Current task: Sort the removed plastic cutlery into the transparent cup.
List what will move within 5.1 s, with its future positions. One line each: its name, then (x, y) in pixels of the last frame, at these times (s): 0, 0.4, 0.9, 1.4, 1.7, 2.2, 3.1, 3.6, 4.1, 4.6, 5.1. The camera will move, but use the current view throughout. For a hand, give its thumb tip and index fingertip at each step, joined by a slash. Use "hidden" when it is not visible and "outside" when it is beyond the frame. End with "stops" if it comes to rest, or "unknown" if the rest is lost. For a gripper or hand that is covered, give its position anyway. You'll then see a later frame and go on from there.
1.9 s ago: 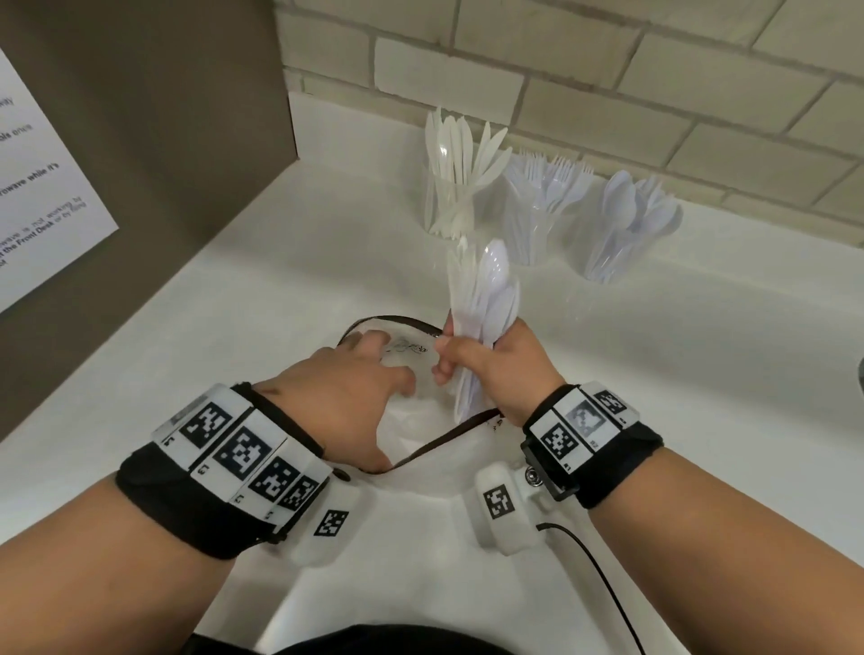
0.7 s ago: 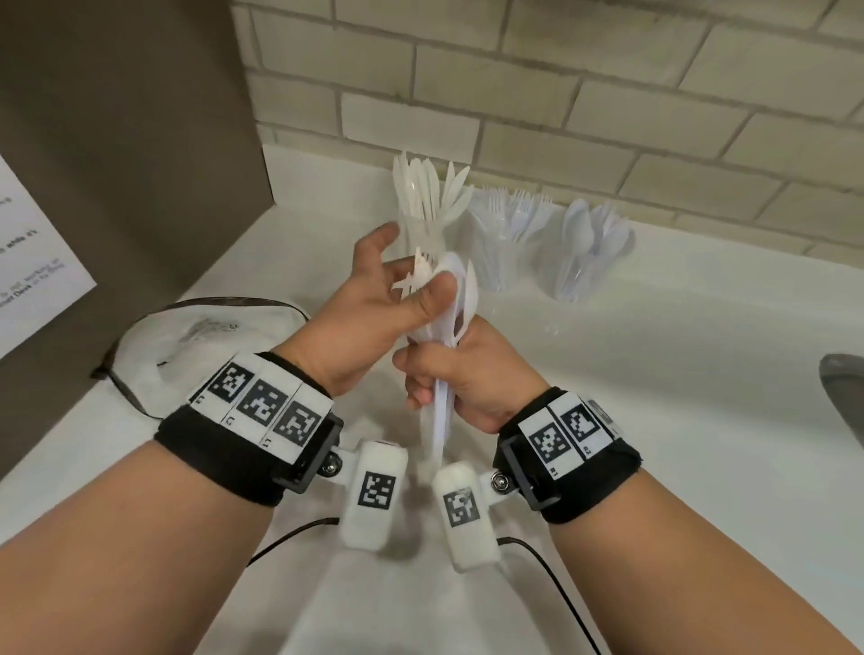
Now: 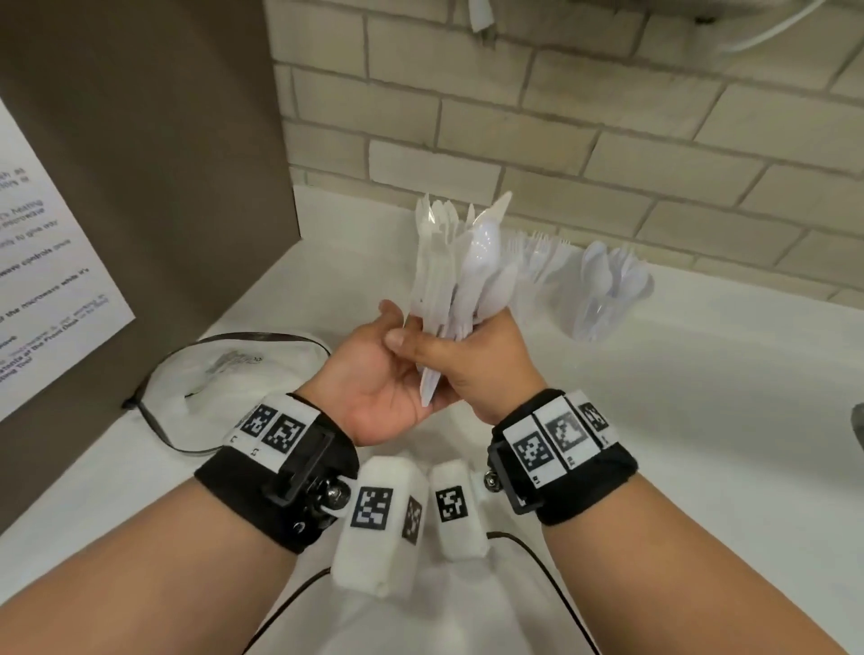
bunch of plastic cutlery with spoons: (450, 297) (421, 331) (419, 318) (358, 297) (395, 317) (403, 331) (398, 328) (402, 334) (399, 338) (408, 339) (418, 334)
bunch of white plastic knives: hidden hidden hidden hidden hidden hidden (502, 317) (469, 332) (476, 332) (450, 305) (510, 312)
left hand: (406, 309)/(465, 309) (467, 359)/(478, 334) (476, 360)/(479, 349) (402, 276)/(417, 289) (445, 323)/(457, 315) (451, 355)/(453, 342) (427, 323)/(435, 345) (447, 334)/(463, 318) (426, 328)/(448, 340) (433, 359)/(449, 356) (441, 352)/(447, 353)
right hand: (393, 335)/(403, 310) (386, 386)/(379, 390) (395, 418)/(398, 412) (413, 362)/(435, 324) (393, 317)/(417, 300) (431, 288)/(434, 315) (469, 250)/(471, 266) (417, 309)/(448, 337) (467, 295)/(471, 302) (410, 311)/(418, 319) (495, 267)/(500, 272)

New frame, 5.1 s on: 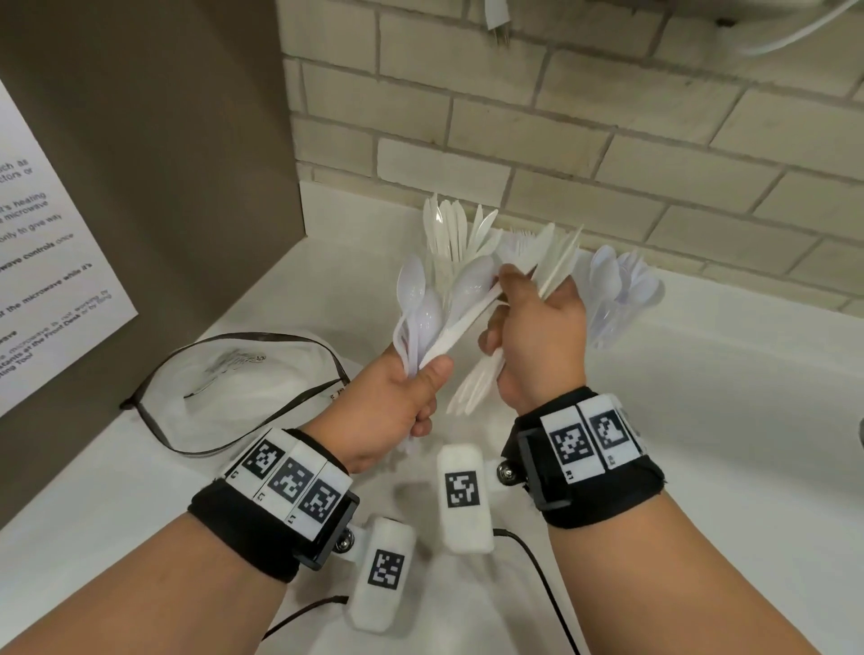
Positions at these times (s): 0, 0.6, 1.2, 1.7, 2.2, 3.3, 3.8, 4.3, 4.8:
bunch of plastic cutlery with spoons: (425, 338) (373, 331) (353, 323) (368, 321) (405, 325) (406, 340) (405, 339) (414, 343) (419, 351)
bunch of white plastic knives: (520, 317) (529, 237) (455, 215) hidden hidden hidden hidden hidden hidden
bunch of white plastic forks: hidden hidden hidden hidden hidden (440, 354) (503, 315) (490, 332) (499, 327)
left hand: (448, 357)/(455, 358) (396, 336)/(396, 348) (376, 327)/(384, 336) (389, 327)/(393, 337) (428, 321)/(447, 331) (418, 314)/(446, 337) (416, 354)/(434, 334) (439, 361)/(450, 359) (439, 363)/(461, 353)
right hand: (506, 272)/(511, 277) (532, 194)/(527, 196) (447, 183)/(461, 175) (450, 176)/(440, 164) (433, 305)/(432, 338) (424, 328)/(418, 322) (479, 298)/(479, 290) (446, 322)/(451, 329) (453, 310)/(449, 313)

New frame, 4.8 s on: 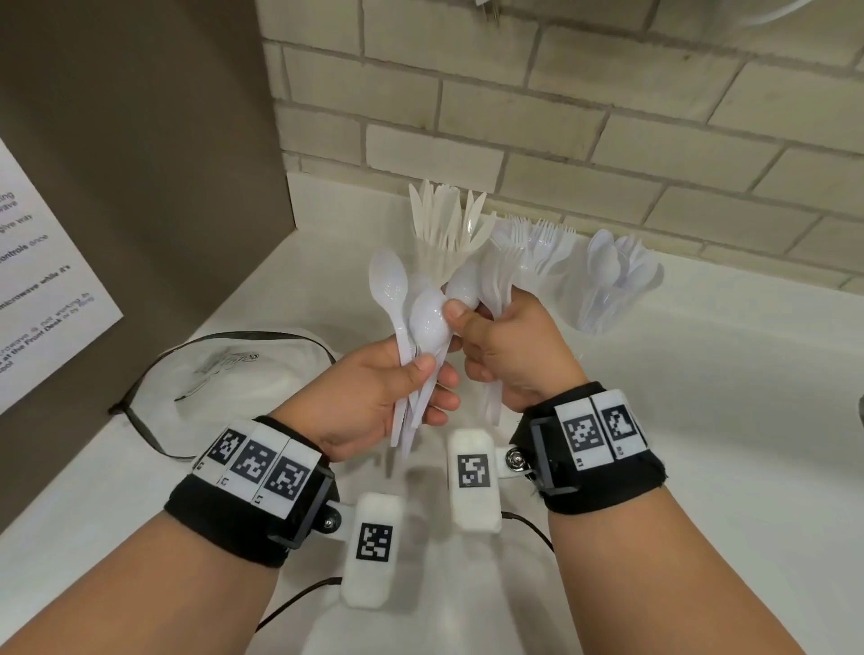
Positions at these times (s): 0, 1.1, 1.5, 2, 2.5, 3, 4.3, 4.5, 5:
translucent bag with dark rim: (223, 388) (223, 388) (223, 388) (223, 388) (223, 388) (223, 388) (364, 370) (367, 371) (465, 375)
bunch of plastic cutlery with spoons: (416, 344) (404, 329) (431, 329) (508, 344) (539, 317) (531, 299) hidden hidden hidden
left hand: (436, 356)/(459, 345) (423, 330)/(441, 344) (451, 333)/(466, 346) (523, 371)/(531, 376) (502, 310)/(532, 358) (495, 296)/(506, 353) (442, 380)/(466, 369) (447, 382)/(470, 370) (460, 294)/(450, 299)
right hand: (449, 301)/(446, 304) (531, 214)/(559, 199) (549, 216)/(549, 197) (486, 281)/(514, 225) (557, 267)/(572, 205) (531, 265)/(553, 225) (617, 233)/(633, 229) (602, 227)/(636, 228) (492, 327)/(518, 271)

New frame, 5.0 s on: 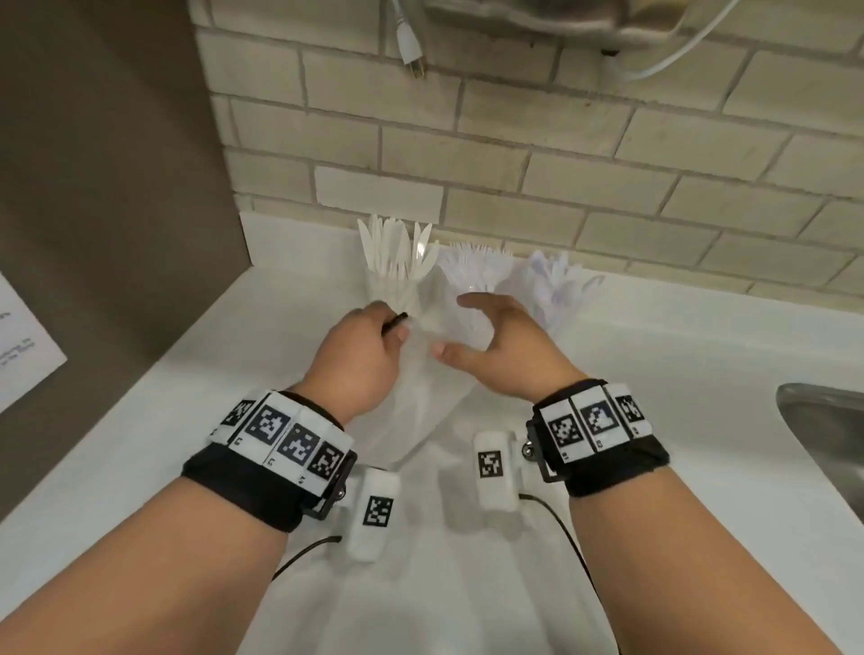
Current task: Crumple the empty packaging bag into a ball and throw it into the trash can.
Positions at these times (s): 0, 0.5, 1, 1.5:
translucent bag with dark rim: (412, 392) (365, 369) (387, 434) (399, 447)
left hand: (403, 317)/(396, 323) (219, 261)/(238, 290) (329, 386)/(328, 329) (321, 368)/(348, 366)
right hand: (433, 345)/(457, 294) (497, 335)/(505, 341) (463, 381)/(514, 405) (447, 460)/(482, 406)

